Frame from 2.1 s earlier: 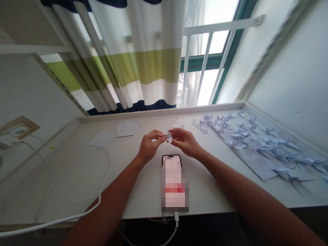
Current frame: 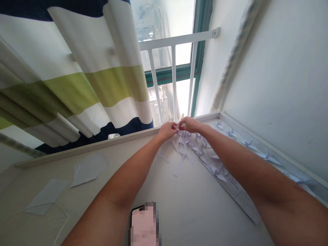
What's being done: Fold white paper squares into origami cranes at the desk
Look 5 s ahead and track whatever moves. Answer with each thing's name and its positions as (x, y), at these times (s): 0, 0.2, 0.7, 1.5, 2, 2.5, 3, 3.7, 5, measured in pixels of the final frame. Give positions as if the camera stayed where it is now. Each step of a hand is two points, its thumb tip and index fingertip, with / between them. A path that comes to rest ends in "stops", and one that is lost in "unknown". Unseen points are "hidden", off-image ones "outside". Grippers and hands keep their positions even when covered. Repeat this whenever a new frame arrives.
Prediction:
white paper square: (47, 196) (47, 196) (47, 196) (50, 194) (47, 199) (15, 196) (109, 161) (133, 175) (137, 170)
left hand: (179, 130)/(179, 127) (171, 124)/(171, 120) (83, 178)/(90, 168) (28, 211)/(40, 197) (25, 210)/(30, 199) outside (87, 175)/(93, 175) (126, 186)/(126, 169) (125, 181)/(125, 168)
right hand: (180, 129)/(179, 129) (180, 127)/(177, 125) (101, 174)/(96, 169) (42, 215)/(56, 195) (37, 220)/(53, 200) (22, 214)/(28, 199) (104, 174)/(119, 153) (141, 176)/(149, 170) (148, 170)/(148, 163)

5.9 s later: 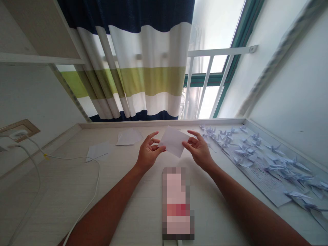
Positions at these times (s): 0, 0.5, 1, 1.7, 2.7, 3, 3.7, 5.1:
white paper square: (174, 141) (173, 143) (172, 145) (174, 140) (172, 139) (172, 139) (172, 149) (177, 154)
left hand: (166, 146)/(159, 133) (165, 143)/(160, 143) (165, 145)/(159, 141) (163, 144)/(161, 140) (160, 142)/(158, 138) (161, 143)/(158, 139) (161, 142)/(156, 144) (175, 156)/(173, 160)
right hand: (182, 141)/(185, 131) (180, 144)/(182, 133) (180, 143)/(183, 140) (184, 140)/(184, 138) (184, 142)/(183, 138) (184, 142)/(184, 139) (182, 143)/(183, 145) (175, 148)/(175, 152)

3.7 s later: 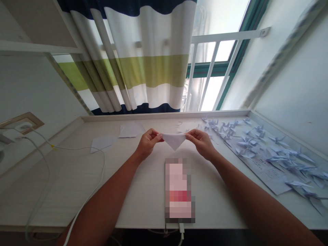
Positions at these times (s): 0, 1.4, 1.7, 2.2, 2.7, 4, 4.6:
white paper square: (174, 140) (180, 146) (180, 148) (181, 150) (184, 150) (181, 152) (181, 151)
left hand: (163, 134)/(158, 136) (177, 147)/(176, 151) stops
right hand: (185, 135)/(186, 137) (178, 140)/(178, 143) (179, 138)/(179, 143) (181, 137)/(181, 141) (182, 136)/(183, 138) (182, 135)/(180, 139) (188, 129)/(183, 137)

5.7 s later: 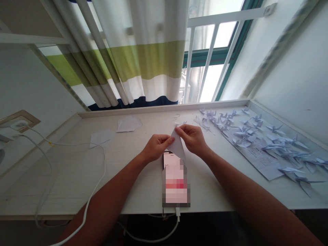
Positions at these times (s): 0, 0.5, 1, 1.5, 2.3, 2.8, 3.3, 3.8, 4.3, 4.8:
white paper square: (177, 143) (175, 142) (172, 140) (167, 136) (162, 130) (162, 136) (173, 132) (173, 142) (169, 133) (169, 128)
left hand: (175, 138)/(176, 145) (174, 135)/(173, 143) (171, 134)/(172, 142) (166, 130)/(165, 141) (160, 125)/(161, 134) (161, 124)/(162, 122) (163, 127)/(163, 127) (174, 137)/(173, 138) (167, 131)/(167, 129) (163, 129)/(158, 116)
right hand: (175, 128)/(176, 134) (173, 128)/(175, 135) (171, 131)/(176, 139) (169, 137)/(173, 144) (167, 139)/(172, 145) (172, 138)/(174, 144) (181, 125)/(181, 125) (176, 132)/(177, 136) (181, 122)/(174, 130) (175, 134)/(176, 123)

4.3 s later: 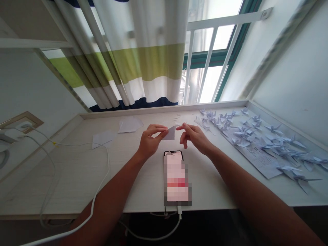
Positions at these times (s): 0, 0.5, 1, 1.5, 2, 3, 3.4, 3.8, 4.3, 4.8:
left hand: (168, 131)/(169, 130) (164, 129)/(160, 117) (164, 126)/(165, 132) (159, 125)/(163, 131) (172, 143)/(177, 136) (169, 138)/(166, 133) (169, 139)/(166, 131) (169, 140)/(165, 131) (166, 142)/(167, 130) (168, 137)/(167, 135)
right hand: (182, 123)/(175, 131) (176, 134)/(177, 124) (175, 131)/(175, 135) (174, 132)/(176, 137) (173, 134)/(181, 140) (173, 141)/(171, 142) (172, 142)/(170, 143) (173, 141)/(171, 143) (174, 142)/(170, 139) (174, 139)/(171, 139)

